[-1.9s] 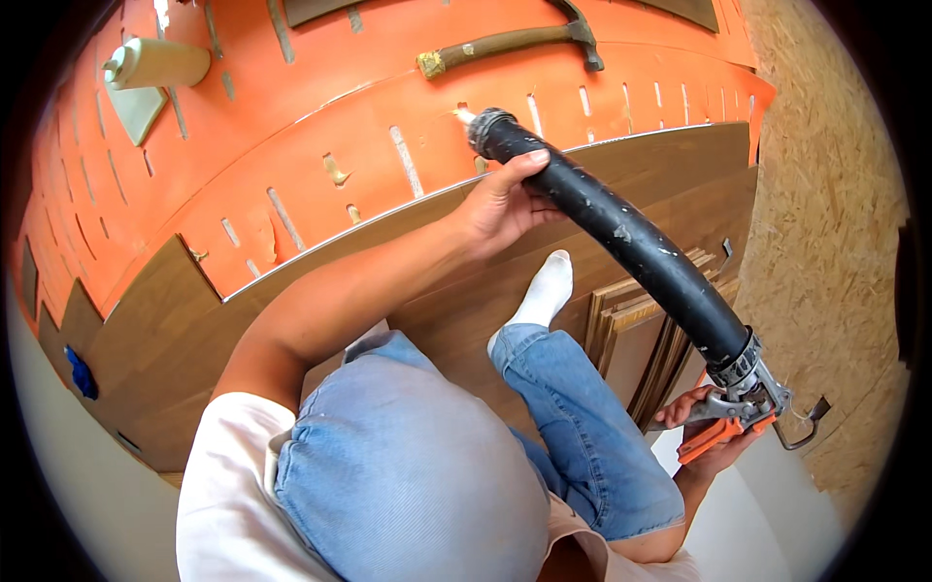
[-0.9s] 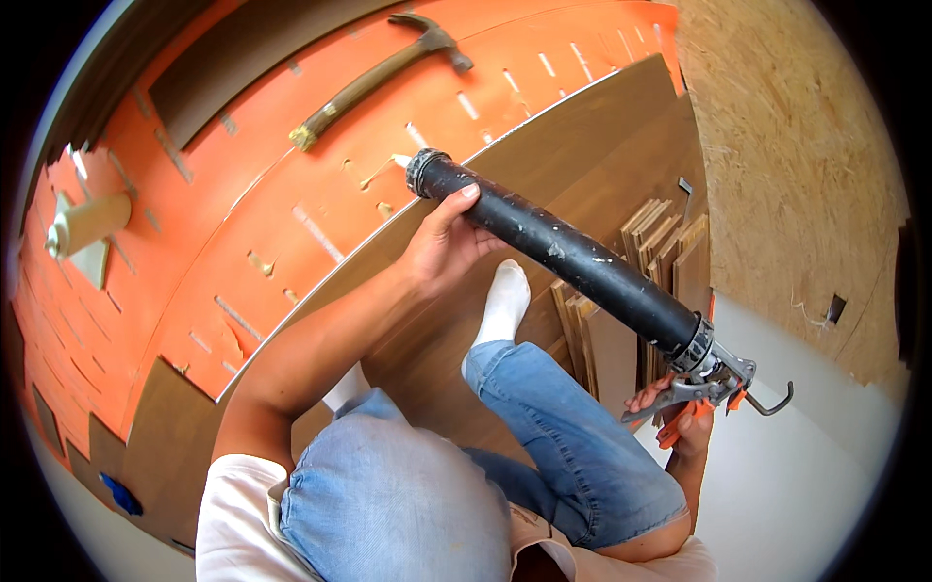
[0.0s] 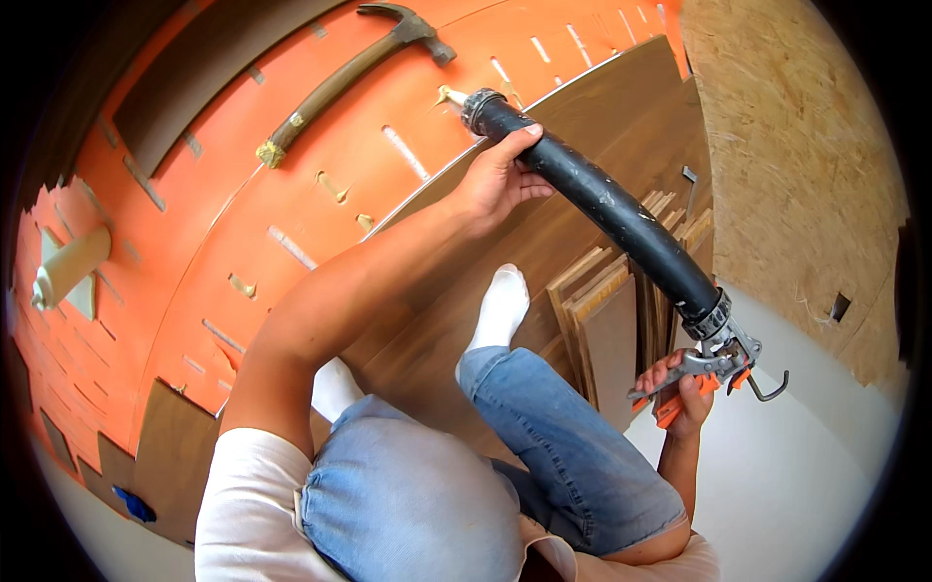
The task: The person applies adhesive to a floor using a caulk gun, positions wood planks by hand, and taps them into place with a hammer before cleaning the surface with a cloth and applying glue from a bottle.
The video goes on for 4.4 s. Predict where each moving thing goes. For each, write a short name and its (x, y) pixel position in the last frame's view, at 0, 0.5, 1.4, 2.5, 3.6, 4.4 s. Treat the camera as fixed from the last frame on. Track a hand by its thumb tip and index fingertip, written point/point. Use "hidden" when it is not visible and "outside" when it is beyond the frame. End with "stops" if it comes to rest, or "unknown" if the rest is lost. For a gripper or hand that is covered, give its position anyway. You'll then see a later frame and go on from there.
black caulk gun with orange handle: (629, 226) (650, 218) (664, 229) (737, 188) (744, 145) outside
left hand: (533, 128)/(552, 145) (564, 111)/(580, 137) (580, 122)/(597, 154) (563, 214)/(571, 217) (376, 378)/(374, 373) (375, 366)/(379, 356)
right hand: (690, 379)/(674, 363) (691, 374)/(676, 353) (699, 381)/(678, 361) (746, 302)/(732, 284) (794, 249)/(745, 211) (667, 96)/(688, 71)

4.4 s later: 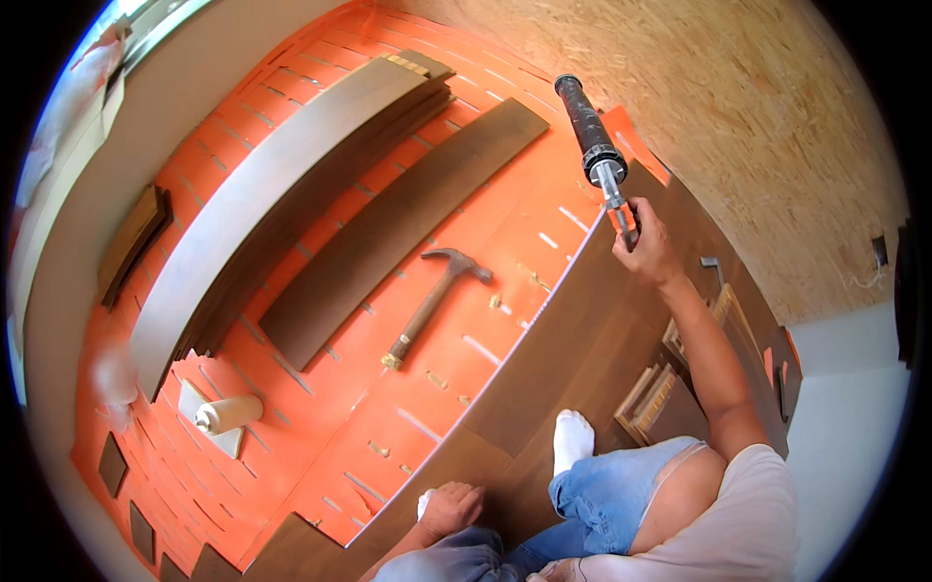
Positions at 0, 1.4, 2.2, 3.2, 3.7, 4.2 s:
black caulk gun with orange handle: (596, 145) (90, 434) (152, 431) (158, 441) stops
long brown wood plank: (400, 215) (400, 215) (400, 215) (400, 215) (384, 223) (387, 245)
left hand: (479, 500)/(482, 491) (285, 498)/(292, 498) (291, 537)/(292, 540) (288, 402)/(281, 394) (274, 341)/(278, 350) (281, 375)/(271, 358)
right hand: (617, 238)/(624, 207) (153, 448)/(126, 437) (181, 437)/(186, 467) (487, 323)/(488, 325) (500, 231)/(493, 234) (486, 158)/(485, 165)

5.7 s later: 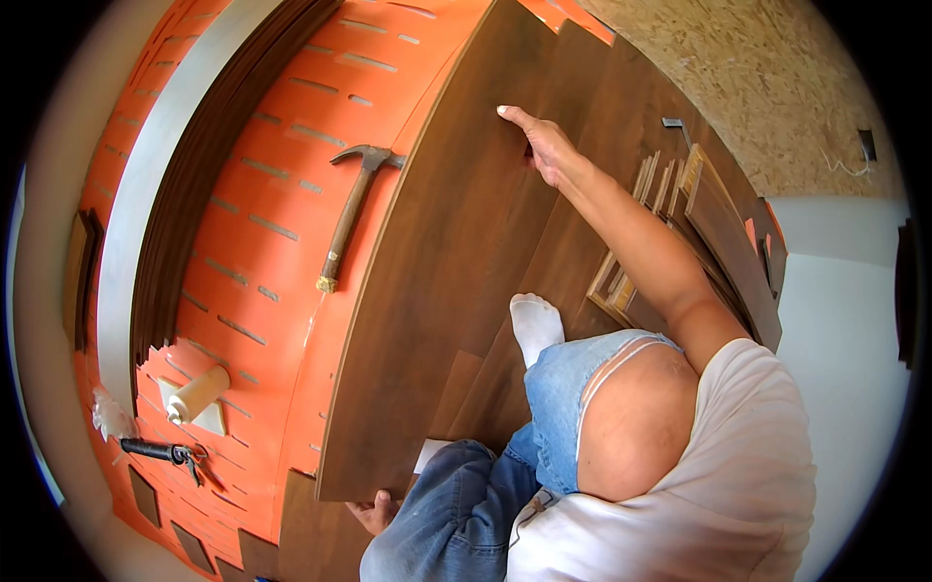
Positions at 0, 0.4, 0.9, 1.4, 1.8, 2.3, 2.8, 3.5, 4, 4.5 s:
long brown wood plank: (430, 255) (445, 275) (446, 276) (414, 291) (423, 298) (389, 287) (392, 284) (391, 280) (396, 275) (397, 274)
left hand: (380, 492)/(346, 477) (388, 493)/(354, 473) (351, 476)/(340, 460) (332, 480)/(332, 488) (337, 491)/(338, 487) (311, 475)/(318, 483) (320, 467)/(328, 479) (315, 457)/(320, 469) (307, 379)/(307, 382) (310, 385)/(308, 386)
right hand: (502, 109)/(498, 125) (552, 88)/(539, 90) (604, 42)/(580, 43) (528, 52)/(547, 66) (505, 82)/(518, 87) (480, 65)/(500, 72) (491, 53)/(495, 49) (486, 52)/(490, 50) (487, 59)/(495, 58) (488, 68)/(501, 66)

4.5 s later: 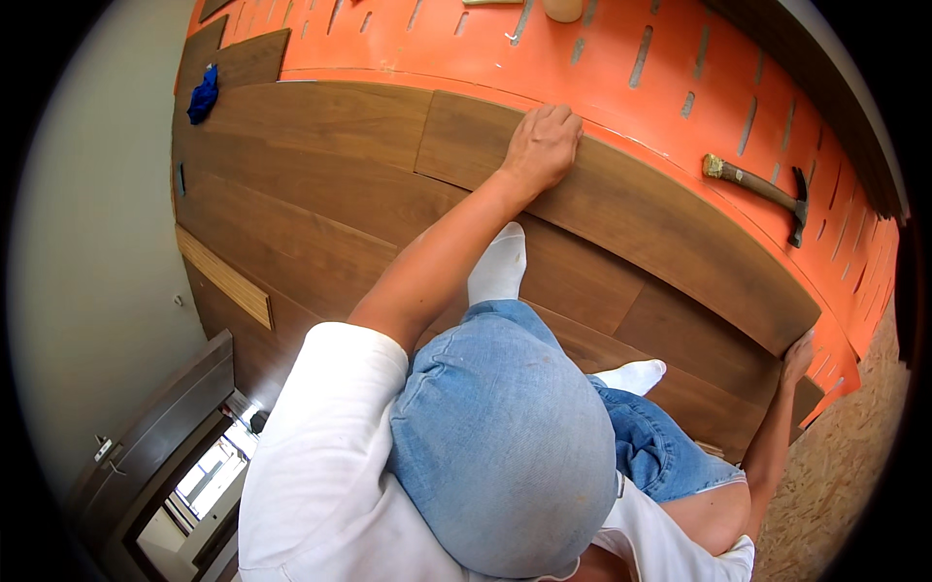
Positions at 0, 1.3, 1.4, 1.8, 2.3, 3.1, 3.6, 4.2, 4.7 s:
long brown wood plank: (641, 207) (634, 217) (630, 202) (616, 184) (636, 192) stops
claw hammer with wooden handle: (760, 186) (760, 186) (760, 186) (762, 186) (823, 283) (751, 176) (717, 156) (705, 148) (769, 186)
left hand: (577, 133)/(573, 129) (565, 157)/(559, 119) (565, 182)/(560, 118) (553, 187)/(557, 114) (571, 201)/(590, 167) (637, 253)/(621, 240) (640, 256)/(624, 242) (642, 254)/(637, 256) (630, 255)/(623, 259)
right hand: (808, 326)/(804, 332) (800, 304)/(795, 318) (797, 262)/(796, 257) (768, 168)/(765, 176) (831, 251)/(825, 229) (740, 183)/(742, 178) (701, 150)/(690, 140) (701, 141)/(699, 146) (753, 192)/(757, 194)

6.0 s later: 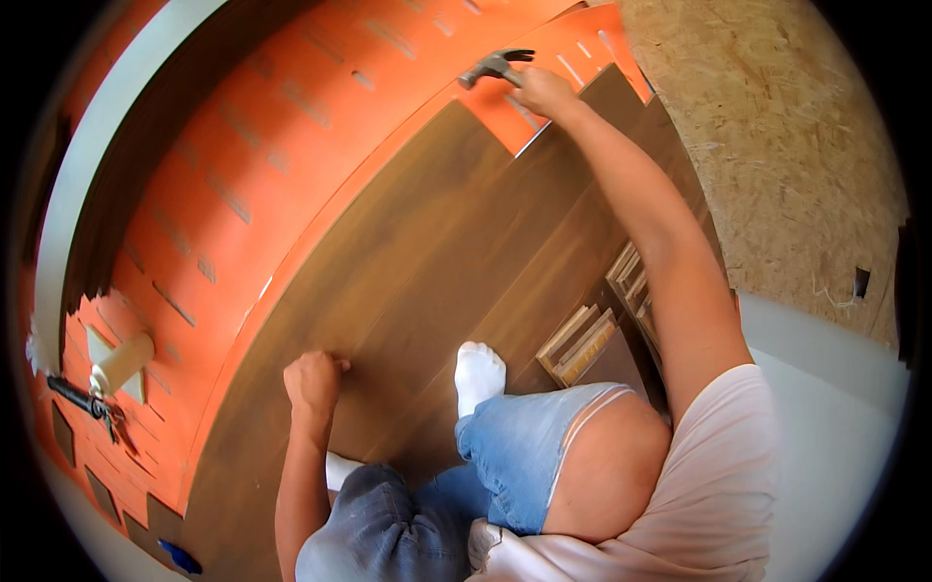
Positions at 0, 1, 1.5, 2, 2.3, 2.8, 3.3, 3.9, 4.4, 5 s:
claw hammer with wooden handle: (524, 81) (395, 55) (395, 55) (395, 55) (395, 55) (395, 55) (395, 55) (395, 55) hidden hidden
blue cloth: (181, 556) (181, 556) (181, 556) (181, 556) (181, 556) (181, 556) (181, 556) (175, 542) (222, 530) (261, 502)
left hand: (344, 365)/(330, 370) (340, 365)/(337, 367) (332, 391)/(330, 403) (300, 516)/(297, 515) (255, 512)/(244, 515) (242, 518)/(233, 518) (234, 505)/(225, 506) (185, 526)/(172, 528) (255, 510)/(249, 507) (264, 512)/(259, 508)
right hand: (509, 92)/(521, 89) (431, 207)/(424, 166) (373, 329)/(349, 321) (333, 284)/(331, 294) (289, 306)/(284, 317) (282, 372)/(281, 372) (354, 447)/(347, 446) (606, 506)/(622, 500) (446, 515)/(450, 514) (289, 454)/(268, 448)

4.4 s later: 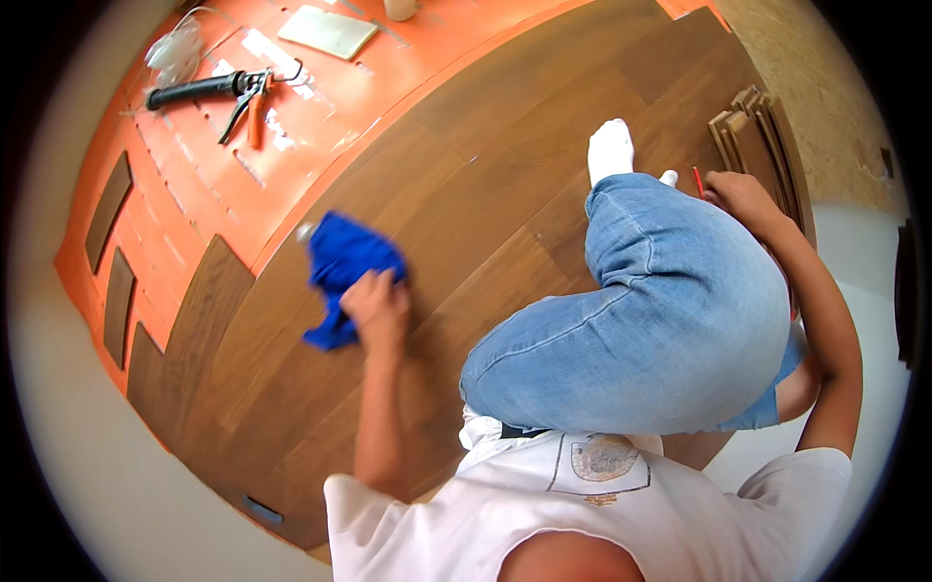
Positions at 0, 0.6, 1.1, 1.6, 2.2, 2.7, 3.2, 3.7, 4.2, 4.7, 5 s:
blue cloth: (349, 269) (490, 176) (548, 220) (563, 253) (560, 236) (521, 203) (541, 234) (540, 271) (535, 260) (514, 234) (624, 292)
left hand: (397, 288)/(392, 276) (424, 276)/(428, 254) (528, 264)/(516, 204) (525, 282)/(542, 245) (522, 257)/(530, 229) (464, 206)/(471, 185) (516, 213)/(501, 208) (368, 242)/(365, 239) (385, 241)/(386, 241) (406, 230)/(410, 230) (378, 246)/(369, 240)
right hand: (710, 197)/(714, 191) (509, 174)/(481, 166) (546, 228)/(524, 231) (649, 151)/(637, 150) (658, 191)/(654, 185) (638, 224)/(638, 209) (585, 261)/(583, 235) (560, 279)/(536, 257) (542, 264)/(522, 243) (498, 241)/(484, 222) (619, 289)/(608, 277)

